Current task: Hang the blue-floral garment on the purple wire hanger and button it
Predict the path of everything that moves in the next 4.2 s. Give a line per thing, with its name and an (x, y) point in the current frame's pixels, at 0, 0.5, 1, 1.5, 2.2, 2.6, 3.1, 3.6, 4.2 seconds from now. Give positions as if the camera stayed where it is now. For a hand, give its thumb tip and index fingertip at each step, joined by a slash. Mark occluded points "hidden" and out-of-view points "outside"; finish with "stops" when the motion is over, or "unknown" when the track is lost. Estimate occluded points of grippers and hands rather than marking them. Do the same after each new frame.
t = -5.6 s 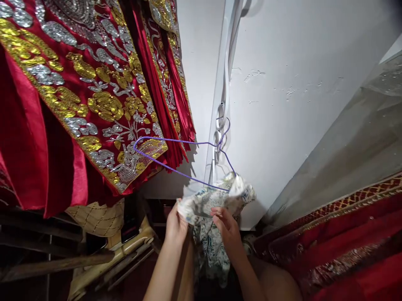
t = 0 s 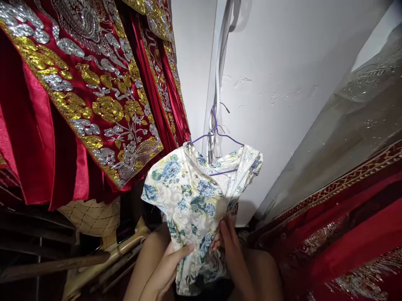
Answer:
blue-floral garment: (198, 209) (196, 201) (211, 188) (209, 188) (202, 187) (203, 186) (210, 208) (210, 230) (193, 200)
left hand: (188, 249)/(189, 237) (170, 229)/(161, 222) (207, 227)/(207, 235) (209, 235)/(210, 242) (200, 146)/(204, 150) (157, 166)/(158, 166) (205, 187)/(207, 193) (201, 236)/(193, 239) (163, 172)/(166, 174)
right hand: (221, 220)/(216, 226) (214, 222)/(214, 235) (210, 192)/(208, 202) (218, 153)/(215, 161) (211, 170)/(213, 174) (213, 196)/(216, 206) (209, 216)/(209, 208) (221, 191)/(227, 196) (226, 166)/(230, 173)

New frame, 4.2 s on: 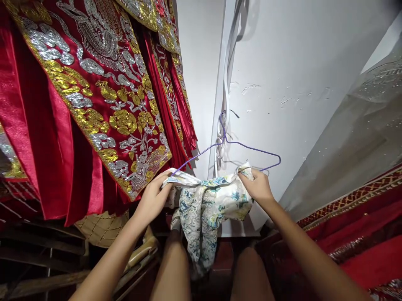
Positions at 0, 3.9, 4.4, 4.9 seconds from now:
blue-floral garment: (206, 211) (200, 231) (223, 212) (210, 206)
purple wire hanger: (226, 156) hidden (239, 156) (239, 156)
right hand: (238, 173)/(242, 181) (287, 195)/(278, 200) (286, 170)/(276, 172) (242, 238)/(234, 247)

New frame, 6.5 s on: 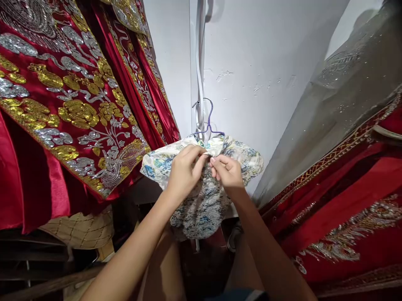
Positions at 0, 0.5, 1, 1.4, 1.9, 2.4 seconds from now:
blue-floral garment: (203, 186) (203, 183) (205, 180) (221, 196) (201, 232) (191, 212)
left hand: (206, 156)/(209, 158) (208, 153)/(207, 155) (145, 161)/(148, 162) (184, 181)/(184, 183) (204, 209)/(205, 201) (156, 194)/(159, 198)
right hand: (210, 157)/(209, 167) (209, 159)/(208, 168) (209, 187)/(213, 199) (235, 197)/(240, 209) (210, 192)/(209, 199) (218, 166)/(220, 170)

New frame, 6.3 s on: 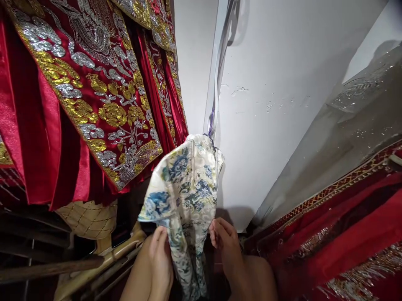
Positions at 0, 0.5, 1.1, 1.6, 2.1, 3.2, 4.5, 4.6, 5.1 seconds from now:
blue-floral garment: (188, 205) (206, 189) (207, 193) (196, 186) (214, 196) (210, 232) (198, 208) (198, 210) (218, 202)
left hand: (168, 231)/(169, 226) (202, 231)/(203, 239) (200, 197)/(202, 188) (180, 146)/(183, 148) unknown
right hand: (213, 220)/(210, 233) (202, 218)/(198, 227) (211, 163)/(207, 172) (206, 177)/(208, 186) (212, 216)/(215, 231) (220, 188)/(222, 189) (222, 172)/(229, 179) (225, 172)/(228, 174) (253, 162)/(250, 164)

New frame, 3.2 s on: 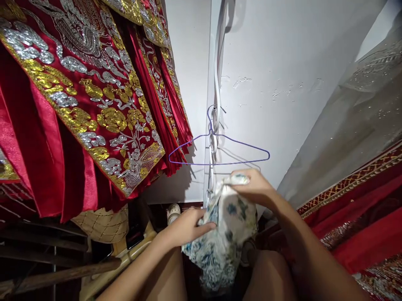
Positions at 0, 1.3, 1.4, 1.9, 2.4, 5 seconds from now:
blue-floral garment: (223, 232) (208, 208) (208, 210) (228, 200) (223, 198) (198, 254)
left hand: (214, 224)/(205, 231) (188, 146)/(189, 148) (190, 145)/(191, 148) (183, 145)/(183, 145) (174, 160)/(175, 163) unknown
right hand: (230, 186)/(231, 187) (229, 169)/(237, 176) (233, 169)/(236, 171) (262, 156)/(259, 158) unknown

